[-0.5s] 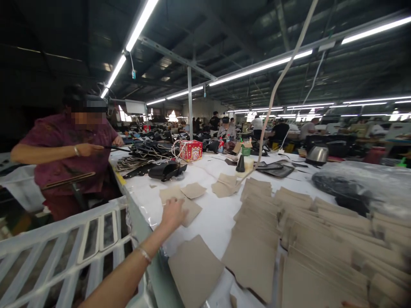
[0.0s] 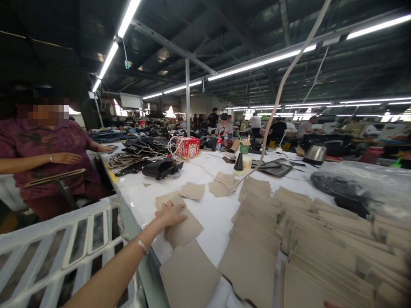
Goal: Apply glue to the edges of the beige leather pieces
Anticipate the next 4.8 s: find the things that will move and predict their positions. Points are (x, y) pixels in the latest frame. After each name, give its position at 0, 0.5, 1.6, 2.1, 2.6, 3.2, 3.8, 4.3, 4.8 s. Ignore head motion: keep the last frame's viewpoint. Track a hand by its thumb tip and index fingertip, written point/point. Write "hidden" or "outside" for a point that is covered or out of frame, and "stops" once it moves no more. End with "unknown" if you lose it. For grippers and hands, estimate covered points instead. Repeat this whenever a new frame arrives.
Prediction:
glue bottle with green nozzle: hidden outside outside (289, 296) (255, 297) (261, 291) (261, 305) outside outside
left hand: (187, 213)/(184, 203) outside/(200, 290) unknown

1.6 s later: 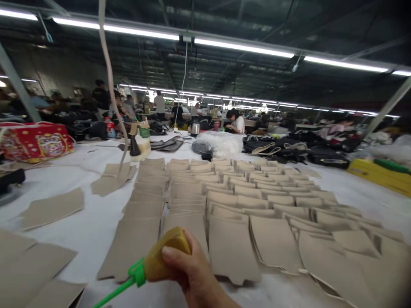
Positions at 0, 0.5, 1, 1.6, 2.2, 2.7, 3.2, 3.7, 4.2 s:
glue bottle with green nozzle: (164, 257) (130, 254) (98, 285) (111, 271) (109, 284) (121, 281) (106, 297) outside (106, 297)
right hand: (161, 255)/(167, 238) (114, 260)/(140, 227) (81, 298)/(103, 253) (89, 287)/(118, 245) (83, 305)/(119, 258) (106, 287)/(128, 256) outside/(118, 268) outside/(110, 282) outside/(116, 267)

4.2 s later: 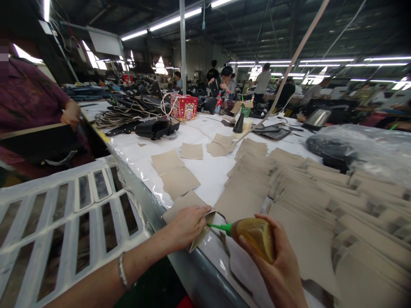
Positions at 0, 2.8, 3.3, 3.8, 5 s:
glue bottle with green nozzle: (252, 237) hidden hidden (318, 236) (320, 236)
beige leather piece: (189, 214) (218, 154) (215, 155) stops
beige leather piece: (191, 151) (191, 151) (186, 161) (179, 174) (193, 175)
left hand: (205, 217)/(214, 211) (216, 142)/(211, 142) unknown

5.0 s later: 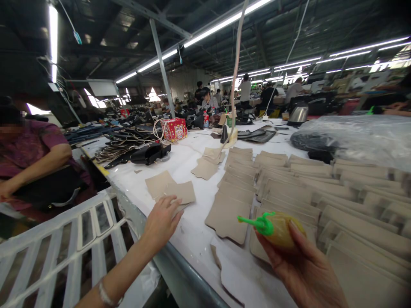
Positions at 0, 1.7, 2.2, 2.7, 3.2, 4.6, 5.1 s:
glue bottle with green nozzle: (281, 232) (274, 237) (275, 235) (260, 226) (213, 211) hidden (213, 231)
beige leather piece: (180, 193) (182, 235) (182, 234) (181, 227) (175, 226) stops
left hand: (180, 210)/(181, 201) (189, 253)/(192, 248) (190, 260)/(194, 252) (189, 226)/(200, 223) (184, 227)/(198, 224) (186, 226)/(198, 222) (186, 226)/(197, 217)
right hand: (287, 226)/(285, 218) (281, 229)/(275, 221) (280, 227)/(273, 221) (256, 222)/(260, 210) (203, 212)/(216, 197) unknown

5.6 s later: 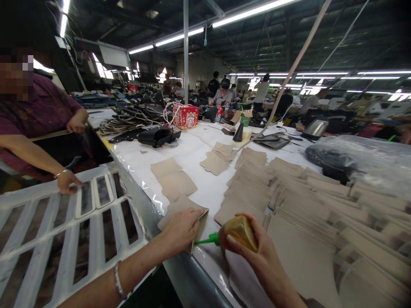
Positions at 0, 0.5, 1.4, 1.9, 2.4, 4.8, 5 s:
glue bottle with green nozzle: (237, 234) (238, 226) (243, 219) (243, 216) (260, 226) (291, 238) (294, 237)
beige leather piece: (184, 219) (184, 218) (185, 217) (184, 217) (189, 223) (213, 165) (213, 165)
left hand: (198, 219)/(208, 212) (199, 220)/(210, 214) (198, 221)/(211, 214) (198, 221)/(212, 215) (189, 210)/(194, 206) (179, 196)/(186, 189) (173, 179)/(187, 173)
right hand: (229, 235)/(236, 218) (231, 226)/(239, 208) (234, 220)/(243, 204) (235, 218)/(245, 203) (258, 217)/(253, 213) (298, 231)/(286, 225) (303, 230)/(288, 223)

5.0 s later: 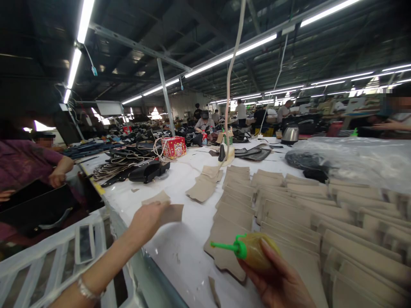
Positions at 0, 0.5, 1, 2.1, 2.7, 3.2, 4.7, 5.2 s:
glue bottle with green nozzle: (258, 252) (254, 253) (251, 254) (209, 228) (208, 232) (212, 237) (213, 241) (212, 244)
beige leather piece: (167, 214) (176, 251) (173, 247) stops
left hand: (156, 215)/(170, 205) (180, 244)/(183, 232) (182, 268)/(184, 259) (176, 251)/(193, 239) (178, 253)/(189, 252) (179, 253)/(191, 244) (181, 252)/(191, 244) (181, 251)/(193, 240)
right hand: (260, 243)/(256, 239) (256, 244)/(253, 240) (251, 246)/(249, 241) (198, 229)/(211, 214) (198, 231)/(210, 218) (203, 235)/(214, 224) (202, 242)/(215, 227) (202, 243)/(213, 226)

